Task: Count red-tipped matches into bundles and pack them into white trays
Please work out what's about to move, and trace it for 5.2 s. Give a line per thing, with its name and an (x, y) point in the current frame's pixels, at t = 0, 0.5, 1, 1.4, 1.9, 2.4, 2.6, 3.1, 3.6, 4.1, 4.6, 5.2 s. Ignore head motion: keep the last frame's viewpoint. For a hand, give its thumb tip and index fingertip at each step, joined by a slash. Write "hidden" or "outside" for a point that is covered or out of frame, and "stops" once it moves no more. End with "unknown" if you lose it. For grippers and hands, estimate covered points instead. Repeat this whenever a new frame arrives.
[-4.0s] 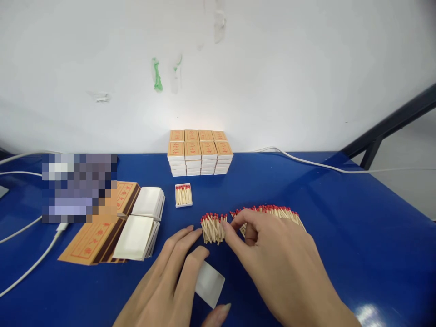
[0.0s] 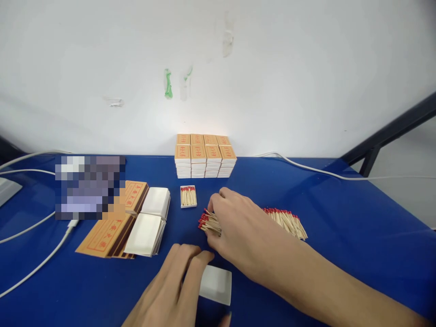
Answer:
white matchbox tray: (215, 284) (215, 284) (214, 277) (212, 271) (210, 271) (221, 268) (222, 269) (220, 266) (221, 268) (222, 268) (219, 268) (222, 269)
bundle of red-tipped matches: (210, 223) (211, 223) (221, 217) (225, 254) (210, 269) (221, 267) (222, 268) (220, 267) (223, 268) stops
right hand: (218, 223)/(217, 227) (225, 226)/(222, 231) (233, 219)/(228, 221) (234, 252)/(230, 256) (230, 273)/(217, 277) (229, 273)/(222, 259) (230, 268)/(226, 258) (230, 275)/(233, 269) (229, 281)/(233, 270) (233, 290)/(236, 269) (233, 282)/(238, 275) (235, 269)/(236, 268)

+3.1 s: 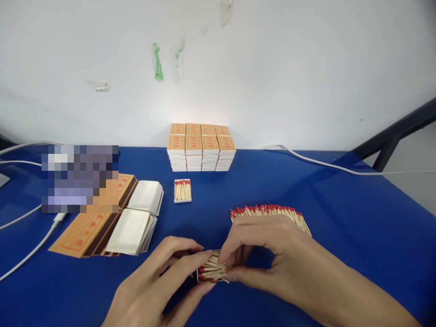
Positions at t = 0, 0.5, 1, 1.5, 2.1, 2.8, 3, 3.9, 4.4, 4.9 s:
left hand: (204, 282)/(213, 260) (202, 279)/(221, 262) (209, 283)/(228, 267) (206, 282)/(228, 257) (209, 276)/(223, 259) (210, 277)/(220, 254) (209, 284)/(220, 258) (207, 276)/(217, 254) (211, 278)/(215, 260) (192, 277)/(205, 233)
right hand: (223, 278)/(226, 272) (221, 284)/(226, 273) (226, 293)/(230, 271) (226, 285)/(232, 277) (229, 271)/(230, 270) (228, 261)/(230, 266) (228, 273)/(230, 269) (219, 284)/(222, 278) (223, 276)/(228, 277) (214, 289)/(208, 251)

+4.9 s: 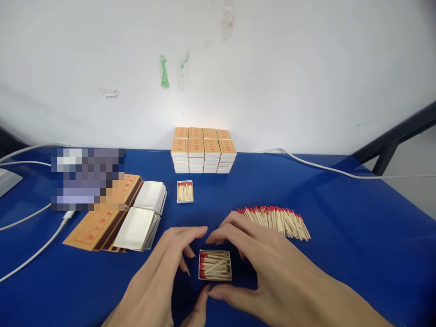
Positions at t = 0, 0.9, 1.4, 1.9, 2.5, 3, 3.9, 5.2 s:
white matchbox tray: (215, 265) (216, 253) (216, 250) (214, 248) (216, 253) (216, 257) stops
bundle of red-tipped matches: (215, 265) (216, 253) (216, 250) (214, 248) (216, 253) (215, 257) (219, 257) (219, 258)
few loose red-tipped matches: hidden hidden hidden hidden hidden (216, 247) (244, 215) (227, 234)
left hand: (194, 274)/(207, 231) (186, 237)/(207, 222) (199, 270)/(210, 226) (198, 267)/(211, 226) (202, 268)/(207, 227) (202, 271)/(209, 230) (203, 268)/(215, 249) (203, 270)/(215, 254)
right hand: (215, 286)/(209, 249) (222, 262)/(207, 250) (221, 261)/(207, 247) (219, 258)/(207, 241) (219, 258)/(210, 250) (220, 248)/(215, 253) (244, 212)/(248, 221) (250, 229)/(250, 241)

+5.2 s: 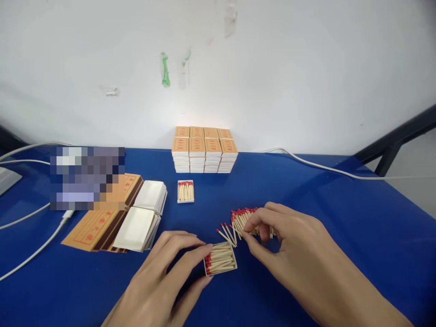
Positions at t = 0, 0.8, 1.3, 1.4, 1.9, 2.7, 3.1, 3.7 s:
few loose red-tipped matches: (228, 234) (228, 234) (225, 231) (225, 230) (228, 231) (226, 230) (227, 224) (227, 219)
left hand: (203, 271)/(216, 255) (204, 272)/(214, 253) (207, 271)/(213, 252) (206, 272)/(212, 253) (208, 270)/(213, 252) (205, 271)/(212, 253) (203, 271)/(212, 253) (224, 264)/(225, 241)
right hand: (252, 230)/(251, 241) (245, 228)/(252, 247) (234, 225)/(245, 240) (237, 226)/(244, 239) (240, 228)/(244, 242) (240, 225)/(246, 239) (231, 227)/(238, 237) (230, 217)/(235, 220)

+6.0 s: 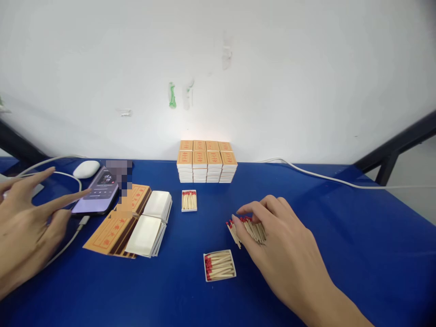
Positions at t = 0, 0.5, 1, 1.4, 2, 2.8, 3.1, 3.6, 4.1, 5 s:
right hand: (237, 216)/(242, 220) (240, 215)/(244, 221) (238, 219)/(238, 217) (238, 249)/(230, 220) (230, 235)/(227, 222) (234, 223)/(231, 228) (230, 254)/(220, 249) (218, 282)/(220, 249) (217, 285)/(216, 252) (218, 282)/(223, 256)

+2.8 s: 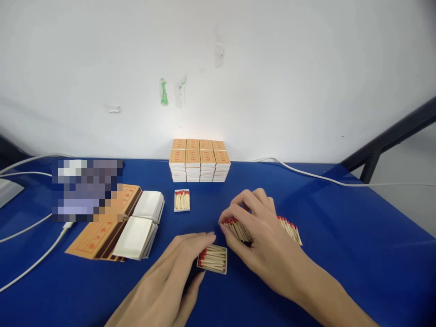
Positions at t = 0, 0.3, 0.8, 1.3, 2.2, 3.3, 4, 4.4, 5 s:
white matchbox tray: (213, 259) (212, 259) (212, 258) (209, 260) (210, 261) (211, 249) (199, 199) stops
bundle of red-tipped matches: (213, 259) (212, 259) (212, 258) (209, 260) (210, 259) (211, 249) (199, 199) stops
left hand: (197, 266)/(214, 238) (184, 263)/(206, 232) (184, 264)/(203, 230) (186, 281)/(214, 251) (200, 288)/(214, 260) unknown
right hand: (226, 222)/(223, 228) (223, 254)/(212, 249) (210, 283)/(213, 249) (209, 286)/(209, 252) (210, 282)/(215, 256) (212, 265)/(208, 239) (196, 209)/(194, 195) (191, 215)/(193, 190) (185, 213)/(190, 193)

